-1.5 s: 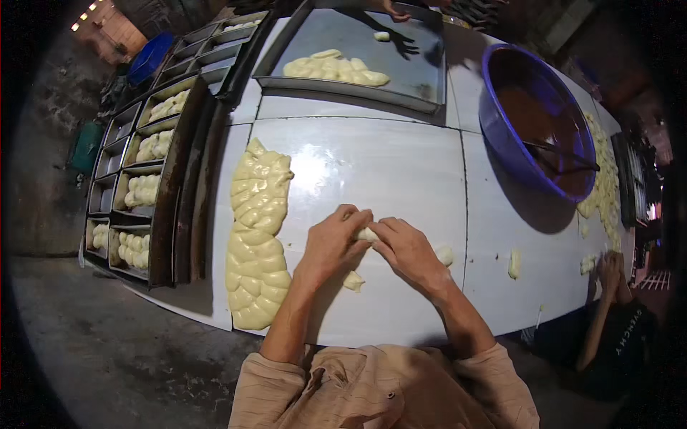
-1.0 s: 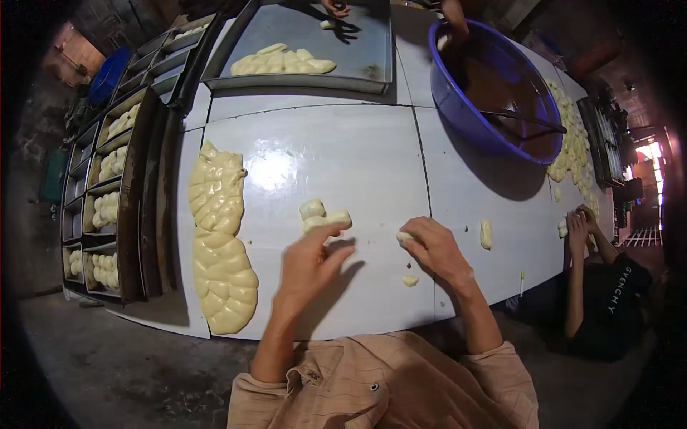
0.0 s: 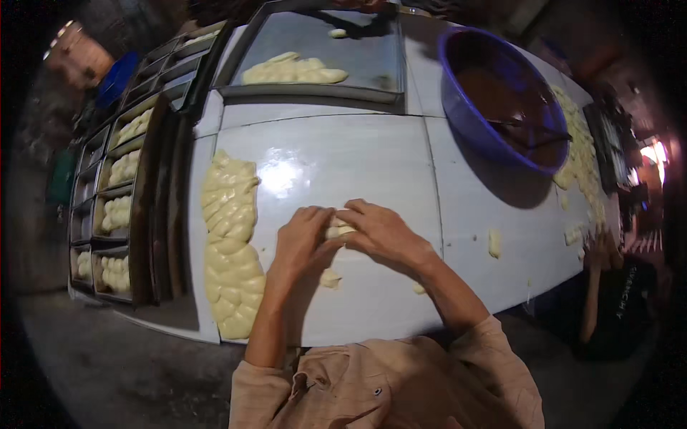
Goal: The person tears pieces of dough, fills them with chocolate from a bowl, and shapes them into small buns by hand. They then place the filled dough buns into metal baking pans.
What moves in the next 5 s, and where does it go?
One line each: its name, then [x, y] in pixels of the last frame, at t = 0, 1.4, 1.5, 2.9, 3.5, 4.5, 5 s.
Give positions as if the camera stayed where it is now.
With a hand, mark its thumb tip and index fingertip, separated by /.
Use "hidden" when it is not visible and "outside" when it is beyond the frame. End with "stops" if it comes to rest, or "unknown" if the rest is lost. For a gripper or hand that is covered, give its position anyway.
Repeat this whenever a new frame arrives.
dough piece for a bun: [494, 245] [404, 246] [404, 248] [417, 242] [495, 154] [445, 153] [408, 165]
left hand: [340, 242]/[332, 207] [400, 246]/[392, 234] [398, 246]/[392, 237] [376, 276]/[343, 228] [456, 234]/[429, 179] [428, 150]/[436, 152] [407, 163]/[402, 152]
right hand: [345, 236]/[340, 216] [399, 249]/[401, 236] [398, 250]/[401, 239] [413, 242]/[417, 230] [508, 143]/[502, 139] [467, 138]/[459, 130] [408, 175]/[409, 162]

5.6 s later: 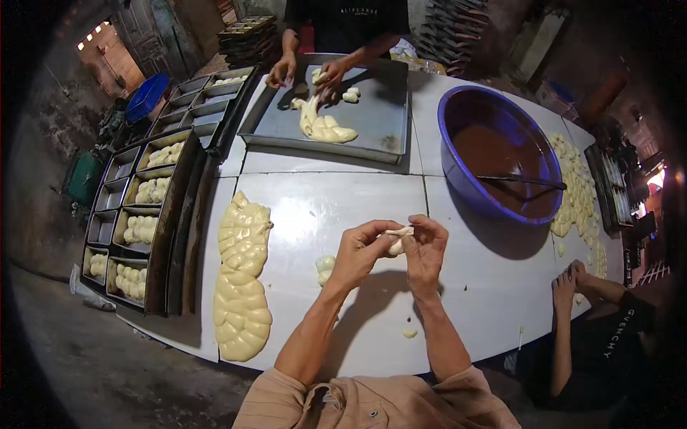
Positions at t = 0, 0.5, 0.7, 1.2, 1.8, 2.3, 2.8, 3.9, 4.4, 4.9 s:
dough piece for a bun: [399, 239] [379, 258] [389, 266] [364, 270] hidden hidden hidden [371, 272] stops
dough piece for a bun: hidden hidden hidden hidden hidden [257, 178] [266, 189] [328, 198] [398, 212] [486, 168]
left hand: [395, 233]/[401, 225] [375, 244]/[375, 235] [364, 275]/[362, 236] [362, 283]/[362, 245] [246, 216]/[231, 202] [245, 210]/[243, 206] [261, 215]/[248, 197] [322, 207]/[320, 195] [400, 213]/[377, 170] [413, 239]/[397, 200]
right hand: [405, 237]/[412, 224] [382, 262]/[390, 247] [395, 265]/[395, 255] [374, 265]/[372, 257] [279, 207]/[278, 194] [253, 183]/[252, 175] [263, 198]/[262, 189] [324, 192]/[323, 188] [391, 212]/[395, 200] [484, 155]/[481, 158]

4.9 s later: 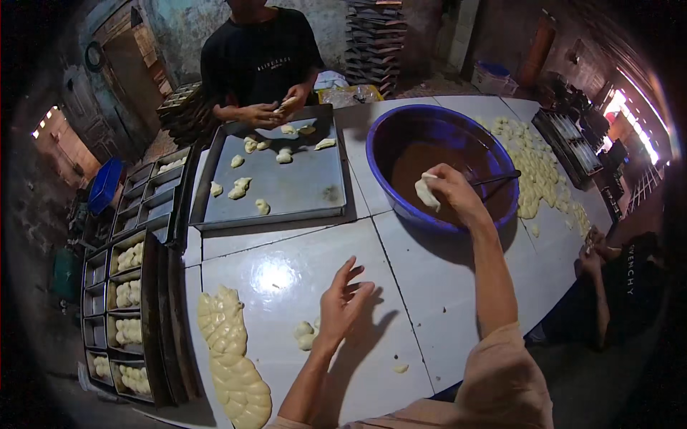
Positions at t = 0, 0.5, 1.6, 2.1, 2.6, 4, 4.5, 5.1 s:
dough piece for a bun: [427, 192] [420, 203] [342, 288] [341, 290] [348, 302] [338, 316] stops
small dough scrap: [320, 376] [320, 376] [320, 376] [320, 376] [320, 376] [351, 366] [394, 365] [379, 366]
left hand: [372, 287]/[347, 254] [370, 291]/[364, 275] [331, 265]/[336, 260] [340, 285]/[343, 274] [329, 312]/[316, 288] [295, 382]/[284, 363] [372, 379]/[363, 354] [374, 370]/[363, 339]
right hand: [422, 180]/[420, 183] [414, 200]/[414, 203] [342, 284]/[337, 272] [344, 279]/[350, 276] [353, 303]/[350, 296] [354, 364]/[347, 358] [394, 360]/[386, 350] [385, 363]/[386, 355]

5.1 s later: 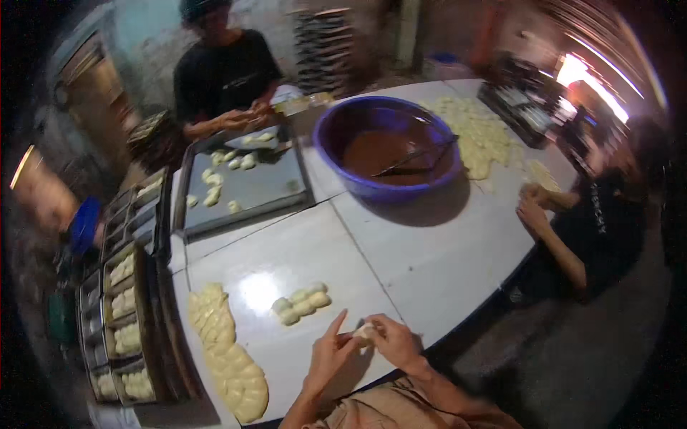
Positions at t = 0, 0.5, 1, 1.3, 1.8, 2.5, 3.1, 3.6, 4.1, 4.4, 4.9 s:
dough piece for a bun: hidden hidden hidden [226, 286] [225, 289] [227, 284] [227, 287] [240, 278] [237, 279] [236, 280] [288, 256]
left hand: [362, 337]/[346, 310] [234, 325]/[221, 313] [210, 301]/[195, 288] [206, 306]/[192, 294] [224, 298]/[220, 294] [218, 297]/[218, 298] [214, 295]/[213, 297] [237, 291]/[218, 266] [238, 292]/[235, 282] [236, 291]/[235, 280] [279, 265]/[268, 248]
right hand: [372, 330]/[372, 323] [319, 291]/[320, 281] [223, 291]/[222, 283] [226, 281]/[228, 276] [225, 293]/[223, 282] [221, 291]/[224, 288] [231, 287]/[233, 283] [235, 288]/[237, 281] [233, 287]/[234, 283] [233, 285]/[234, 282] [285, 251]/[281, 246]

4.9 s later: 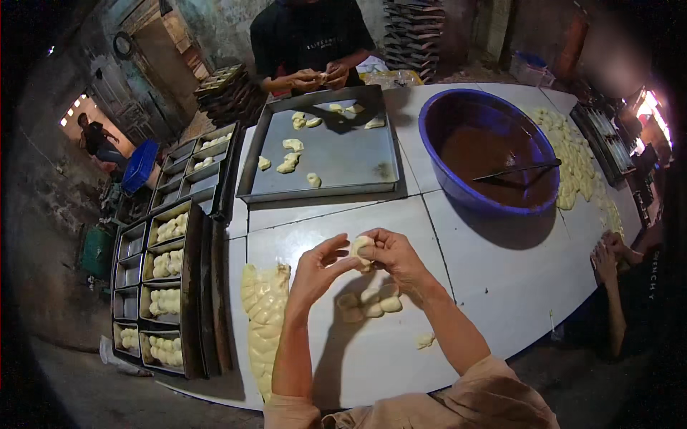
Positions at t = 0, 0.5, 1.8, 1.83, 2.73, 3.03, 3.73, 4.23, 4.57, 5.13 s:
dough piece for a bun: [363, 251] [442, 237] [452, 219] [446, 224] [422, 250] [427, 272] [400, 299] hidden hidden hidden
left hand: [352, 259]/[341, 236] [445, 240]/[418, 205] [437, 222]/[446, 218] [433, 226]/[439, 222] [418, 249]/[418, 241] [425, 264]/[430, 257] [393, 310]/[391, 283] [277, 292]/[263, 279] [256, 284]/[239, 274] [277, 278]/[275, 263]
right hand: [362, 246]/[357, 238] [439, 239]/[438, 228] [461, 205]/[454, 199] [458, 217]/[450, 205] [425, 262]/[424, 247] [427, 256]/[433, 258] [407, 292]/[405, 286] [313, 271]/[314, 263] [256, 271]/[247, 255] [291, 275]/[289, 266]

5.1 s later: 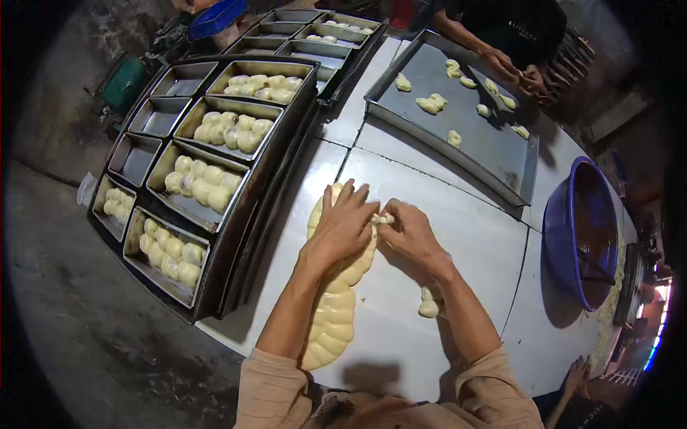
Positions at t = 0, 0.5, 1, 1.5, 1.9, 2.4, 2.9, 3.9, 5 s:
dough piece for a bun: [383, 219] [381, 222] [393, 238] [404, 227] [423, 238] [466, 253] [520, 279] hidden [528, 262]
left hand: [365, 219]/[370, 201] [361, 220]/[362, 214] [363, 232]/[364, 181] [392, 237]/[389, 225] [388, 238]/[393, 224] [461, 270]/[457, 240] [519, 309]/[511, 234] [507, 305]/[506, 274] [527, 265]/[521, 255]
right hand: [383, 225]/[385, 213] [377, 226]/[380, 224] [400, 243]/[402, 229] [397, 233]/[396, 223] [419, 248]/[418, 239] [472, 260]/[463, 241] [517, 282]/[524, 261] [548, 256]/[544, 250] [526, 275]/[534, 259]

